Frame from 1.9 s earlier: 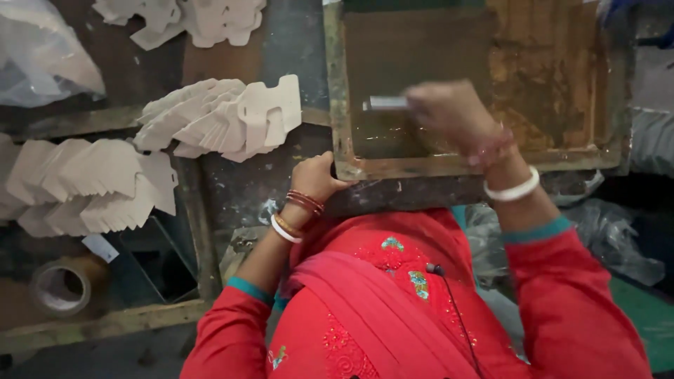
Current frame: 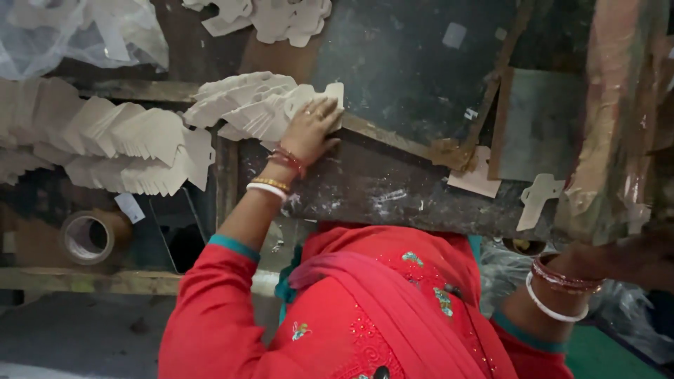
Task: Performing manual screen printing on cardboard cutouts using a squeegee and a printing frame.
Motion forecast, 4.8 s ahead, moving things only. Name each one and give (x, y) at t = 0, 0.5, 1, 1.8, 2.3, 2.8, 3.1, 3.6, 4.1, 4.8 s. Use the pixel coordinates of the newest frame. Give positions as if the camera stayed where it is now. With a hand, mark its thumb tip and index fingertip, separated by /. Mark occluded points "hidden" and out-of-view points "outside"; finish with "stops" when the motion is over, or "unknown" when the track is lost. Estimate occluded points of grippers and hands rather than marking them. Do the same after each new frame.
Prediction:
wooden screen printing frame: hidden (627, 140) (590, 131) (523, 114) (524, 120) (531, 113) (583, 123) (613, 110) (637, 130) (630, 131)
squeegee: hidden outside (588, 167) (435, 148) (438, 109) (472, 157) hidden hidden hidden outside
H-shaped cardboard cutout: (318, 105) (411, 106) (445, 112) hidden hidden hidden (440, 107) hidden hidden hidden
H-shaped cardboard cutout: hidden (336, 123) (336, 123) (336, 123) (336, 123) (336, 123) (336, 123) (336, 123) (423, 96) (446, 104)
left hand: (341, 135)/(342, 106) (419, 133)/(426, 123) (444, 135)/(462, 131) (382, 190)/(361, 177) (380, 197)/(357, 180) (390, 196)/(375, 182) (421, 112)/(424, 104) (345, 58)/(335, 48) (434, 119)/(449, 110) (448, 133)/(459, 131)

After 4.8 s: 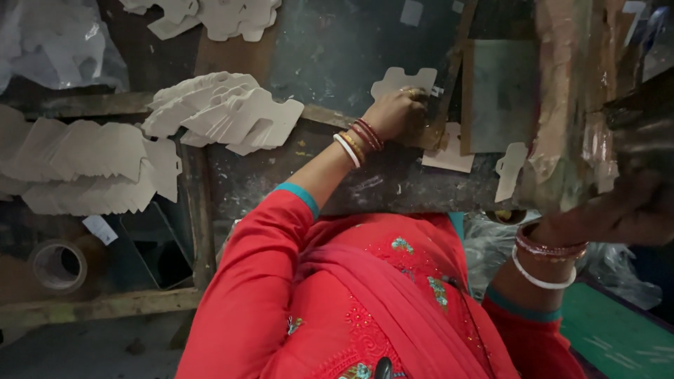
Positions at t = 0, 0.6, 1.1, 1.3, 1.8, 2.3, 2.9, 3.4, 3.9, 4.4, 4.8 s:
wooden screen printing frame: (579, 100) (512, 78) (484, 79) (485, 78) (487, 77) (529, 69) (602, 62) (588, 62) (594, 88) (585, 100) (550, 87)
squeegee: (642, 126) (482, 144) (403, 143) (394, 72) (395, 141) (532, 134) hidden hidden (637, 123) (644, 132) (567, 146)
H-shaped cardboard cutout: (404, 86) (384, 87) (384, 87) (384, 87) (384, 87) (384, 87) hidden hidden hidden hidden hidden
H-shaped cardboard cutout: (270, 116) (270, 116) (270, 116) (270, 116) (270, 116) (270, 116) (270, 116) (259, 103) (378, 90) (407, 88) (403, 86)
left hand: (413, 115)/(424, 111) (382, 155)/(392, 156) (357, 175)/(330, 158) (357, 179)/(330, 160) (358, 181)/(332, 160) (388, 120)/(396, 99) (300, 71)/(294, 45) (285, 126)/(286, 101) (391, 119)/(400, 101) (414, 115)/(429, 108) (414, 138)/(426, 128)
right hand: (650, 166)/(629, 137) (512, 140)/(514, 131) (424, 143)/(422, 132) (405, 82)/(406, 75) (398, 160)/(389, 143) (524, 138)/(538, 132) (618, 120)/(629, 104) (608, 147)/(627, 119) (614, 145)/(642, 122) (615, 160)/(651, 125) (578, 150)/(578, 131)

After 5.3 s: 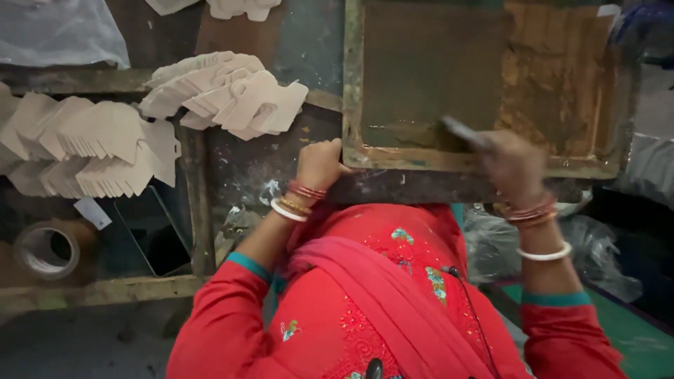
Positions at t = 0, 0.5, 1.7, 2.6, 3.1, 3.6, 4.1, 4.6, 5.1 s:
wooden screen printing frame: (490, 79) (499, 73) (611, 58) (602, 59) (588, 96) (590, 114) (509, 82) (478, 82) (483, 79)
squeegee: (463, 134) (410, 46) hidden hidden (644, 124) (655, 129) (482, 140) (401, 141) (398, 58)
H-shaped cardboard cutout: (275, 101) (275, 101) (275, 101) (275, 82) (402, 57) (408, 77) (375, 91) hidden hidden
left hand: (362, 169)/(334, 153) (363, 171)/(336, 155) (403, 36)/(394, 25) (285, 93)/(282, 86) (409, 87)/(419, 76) (413, 104)/(428, 101) (379, 153)/(380, 154) (354, 174)/(325, 156) (355, 174)/(329, 158)
right hand: (478, 142)/(478, 134) (419, 63)/(413, 51) (636, 142)/(659, 110) (639, 143)/(643, 105) (645, 169)/(662, 133) (643, 168)/(651, 138) (496, 147)/(505, 137) (421, 150)/(419, 137) (404, 73)/(396, 64)

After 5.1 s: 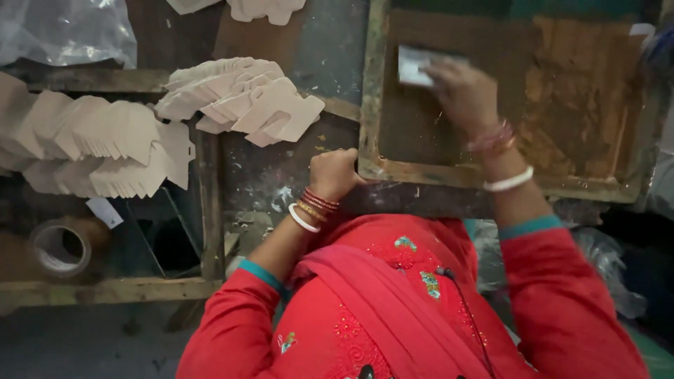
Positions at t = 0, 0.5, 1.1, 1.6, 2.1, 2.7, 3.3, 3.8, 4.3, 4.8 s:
wooden screen printing frame: (511, 93) (519, 87) (590, 84) hidden hidden (617, 115) (621, 120) (609, 121) (607, 123) (525, 91)
squeegee: (427, 68) (460, 136) hidden hidden hidden outside outside outside outside (452, 131)
H-shaped cardboard cutout: (290, 108) (290, 108) (290, 108) (291, 105) (344, 98) (376, 73) (431, 76) (427, 74) (425, 91) hidden
H-shaped cardboard cutout: hidden hidden hidden hidden (331, 107) (363, 76) (371, 69) stops
left hand: (376, 181)/(350, 165) (383, 179)/(365, 163) (422, 47)/(413, 38) (284, 131)/(299, 115) (362, 115)/(364, 101) (397, 93)/(398, 87) (440, 106)/(451, 99) (432, 101)/(447, 93) (434, 115)/(445, 111) (379, 162)/(376, 158)
right hand: (431, 84)/(423, 74) (469, 157)/(469, 144) (641, 172)/(661, 160) unknown

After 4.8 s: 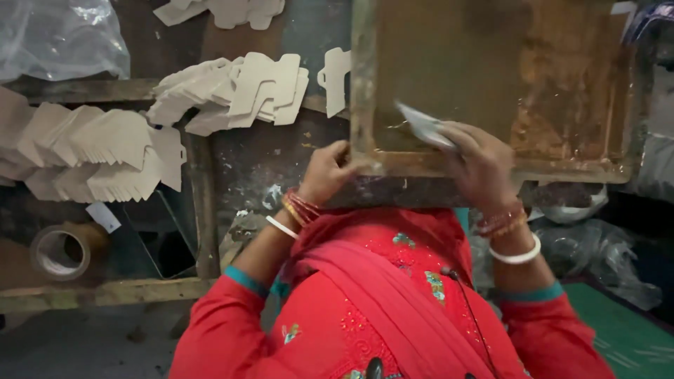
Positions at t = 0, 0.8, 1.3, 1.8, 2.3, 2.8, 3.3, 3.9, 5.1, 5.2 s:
wooden screen printing frame: (497, 82) (495, 80) (565, 72) (593, 54) (584, 84) (579, 100) (538, 84) (480, 71) (475, 78) (473, 79)
squeegee: (427, 126) (404, 155) (497, 142) (636, 124) (646, 128) (649, 132) (571, 132) (462, 47) (492, 115) (496, 111)
H-shaped cardboard cutout: hidden hidden (410, 81) outside hidden hidden hidden hidden hidden hidden
H-shaped cardboard cutout: (336, 76) (336, 76) (336, 76) (336, 76) (378, 58) (406, 85) (398, 80) hidden hidden hidden
left hand: (359, 161)/(358, 157) (362, 180)/(336, 165) (390, 76)/(393, 69) (330, 27)/(326, 23) (392, 81)/(402, 68) (411, 118)/(429, 109) (408, 139)/(414, 133) (353, 168)/(333, 155) stops
right hand: (450, 139)/(445, 123) (414, 170)/(402, 154) (592, 157)/(609, 135) (583, 147)/(636, 147) (625, 161)/(647, 119) (619, 162)/(657, 129) (567, 143)/(572, 136) (471, 69)/(473, 65) (508, 127)/(488, 119) (517, 124)/(497, 109)

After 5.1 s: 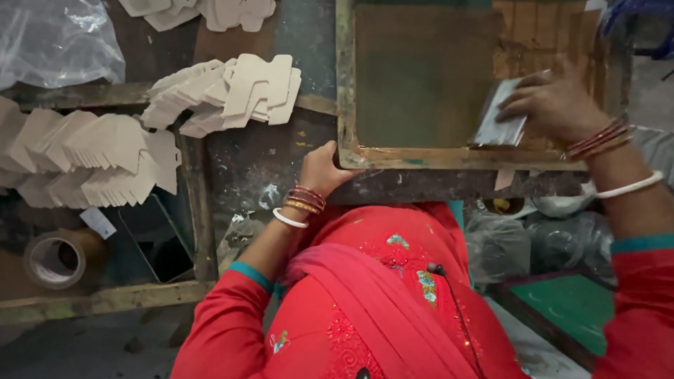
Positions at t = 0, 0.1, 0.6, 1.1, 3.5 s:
wooden screen printing frame: (484, 76) (483, 77) (493, 70) (500, 62) (597, 79)
squeegee: (502, 113) (506, 109) (409, 42) (414, 139) (659, 89)
H-shaped cardboard cutout: (258, 81) (258, 81) (258, 81) (258, 81) (416, 73)
left hand: (363, 167)/(339, 154) (363, 168)/(338, 153) (370, 171)/(340, 156) (374, 167)/(344, 156) (422, 101)/(436, 96)
right hand: (519, 124)/(498, 116) (528, 120)/(507, 106) (415, 51)/(413, 38) (418, 156)/(407, 138) (615, 122)/(669, 88)

